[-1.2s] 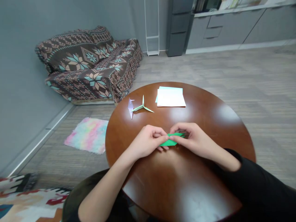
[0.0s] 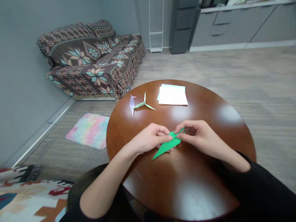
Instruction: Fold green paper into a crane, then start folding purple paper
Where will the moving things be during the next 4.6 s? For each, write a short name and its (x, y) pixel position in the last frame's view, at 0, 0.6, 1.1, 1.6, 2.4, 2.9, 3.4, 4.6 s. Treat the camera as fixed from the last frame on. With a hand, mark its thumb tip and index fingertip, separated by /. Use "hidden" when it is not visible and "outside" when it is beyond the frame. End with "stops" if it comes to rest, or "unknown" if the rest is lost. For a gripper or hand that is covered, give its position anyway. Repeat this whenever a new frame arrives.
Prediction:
bright green folded origami paper: (170, 144) (173, 128) (174, 127) (177, 130) (181, 131) (177, 129) (177, 128) (174, 125)
left hand: (178, 139)/(174, 142) (176, 125)/(173, 129) (179, 128)/(170, 122) (173, 128)/(170, 129) (174, 135)/(172, 134) (173, 133)/(169, 133) (173, 132)/(167, 132) (172, 127)/(166, 131)
right hand: (177, 137)/(175, 136) (183, 122)/(185, 114) (178, 130)/(176, 131) (173, 137)/(175, 130) (174, 136)/(174, 133) (174, 135)/(183, 129) (176, 134)/(175, 136) (176, 131)/(180, 122)

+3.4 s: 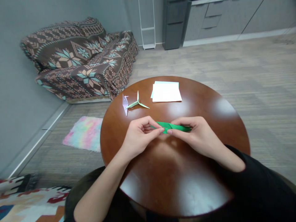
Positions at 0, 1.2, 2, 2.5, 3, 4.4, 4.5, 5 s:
bright green folded origami paper: (169, 126) (166, 123) (168, 126) (167, 127) (166, 127) (168, 139) (168, 142) (165, 138)
left hand: (166, 131)/(160, 131) (164, 126)/(159, 130) (167, 127)/(165, 125) (165, 126)/(162, 126) (160, 121)/(158, 123) (173, 138)/(169, 139) (175, 141)/(170, 142) (169, 137)/(164, 138)
right hand: (169, 132)/(168, 134) (169, 130)/(172, 120) (169, 130)/(167, 130) (169, 131)/(169, 132) (169, 133)/(169, 136) (169, 135)/(172, 139) (170, 137)/(172, 141) (180, 126)/(183, 130)

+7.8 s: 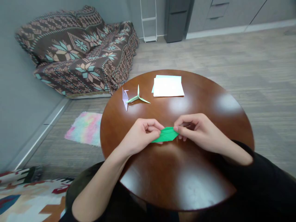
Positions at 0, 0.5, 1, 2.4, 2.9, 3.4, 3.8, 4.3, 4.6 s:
bright green folded origami paper: (167, 134) (164, 114) (163, 117) (166, 121) (164, 122) (164, 122) (164, 122) (161, 117) (162, 118)
left hand: (162, 136)/(165, 135) (165, 124)/(161, 106) (165, 125)/(164, 125) (169, 128)/(163, 129) (170, 127)/(169, 121) (169, 126)/(168, 121) (167, 127)/(167, 122) stops
right hand: (173, 131)/(174, 136) (181, 120)/(176, 120) (169, 134)/(172, 127) (168, 132)/(179, 131) (171, 129)/(171, 127) (169, 134)/(171, 126) (169, 132)/(170, 126) (170, 130)/(169, 127) (172, 126)/(171, 127)

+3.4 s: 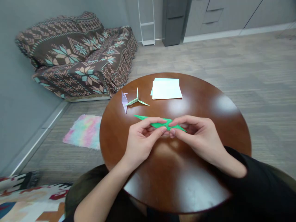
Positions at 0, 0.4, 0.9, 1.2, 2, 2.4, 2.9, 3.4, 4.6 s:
bright green folded origami paper: (163, 125) (163, 125) (160, 120) (161, 120) (159, 118) (163, 121) (165, 123) (157, 118) (171, 140)
left hand: (168, 129)/(167, 123) (166, 129)/(166, 124) (162, 128)/(164, 124) (164, 129)/(166, 125) (161, 124)/(158, 120) (165, 131)/(167, 129) (170, 132)/(168, 128) (161, 125)/(157, 121) (170, 130)/(167, 130)
right hand: (168, 136)/(170, 128) (168, 134)/(169, 128) (169, 132)/(168, 129) (170, 128)/(170, 130) (175, 126)/(174, 124) (171, 130)/(173, 129) (175, 129)/(179, 131) (193, 111)/(193, 114) (166, 132)/(169, 135)

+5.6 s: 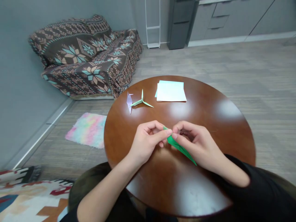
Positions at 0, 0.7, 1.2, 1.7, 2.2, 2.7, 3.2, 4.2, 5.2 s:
bright green folded origami paper: (176, 142) (177, 142) (173, 138) (171, 138) (174, 140) (159, 125) (153, 144) (150, 119) (152, 122)
left hand: (175, 133)/(164, 138) (178, 132)/(171, 134) (166, 124)/(161, 127) (170, 125)/(164, 128) (177, 133)/(172, 136) (158, 117)/(154, 119) (172, 128)/(176, 127) (162, 118)/(159, 120) (165, 123)/(162, 123)
right hand: (172, 135)/(174, 140) (174, 133)/(175, 137) (177, 137)/(178, 139) (174, 134)/(175, 138) (173, 136)/(175, 141) (179, 136)/(179, 140) (176, 135)/(173, 139) (182, 128)/(182, 130) (183, 124)/(181, 125)

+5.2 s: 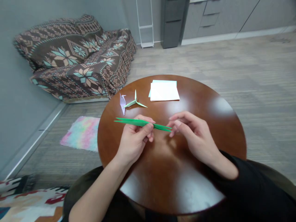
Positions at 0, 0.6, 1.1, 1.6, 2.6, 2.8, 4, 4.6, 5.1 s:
bright green folded origami paper: (142, 123) (152, 123) (163, 137) (165, 122) (170, 121) (172, 118) (164, 131) stops
left hand: (155, 124)/(152, 124) (158, 124)/(154, 117) (170, 137)/(166, 116) (161, 127)/(161, 122) (163, 128)/(160, 123) (167, 133)/(163, 128) (160, 130)/(158, 131) (162, 132)/(163, 134) (161, 133)/(162, 134)
right hand: (174, 124)/(172, 125) (165, 132)/(167, 134) (163, 138)/(169, 122) (172, 124)/(180, 119) (166, 132)/(165, 133) (168, 128)/(168, 130) (165, 139)/(167, 133) (163, 139)/(166, 137) (164, 139)/(168, 137)

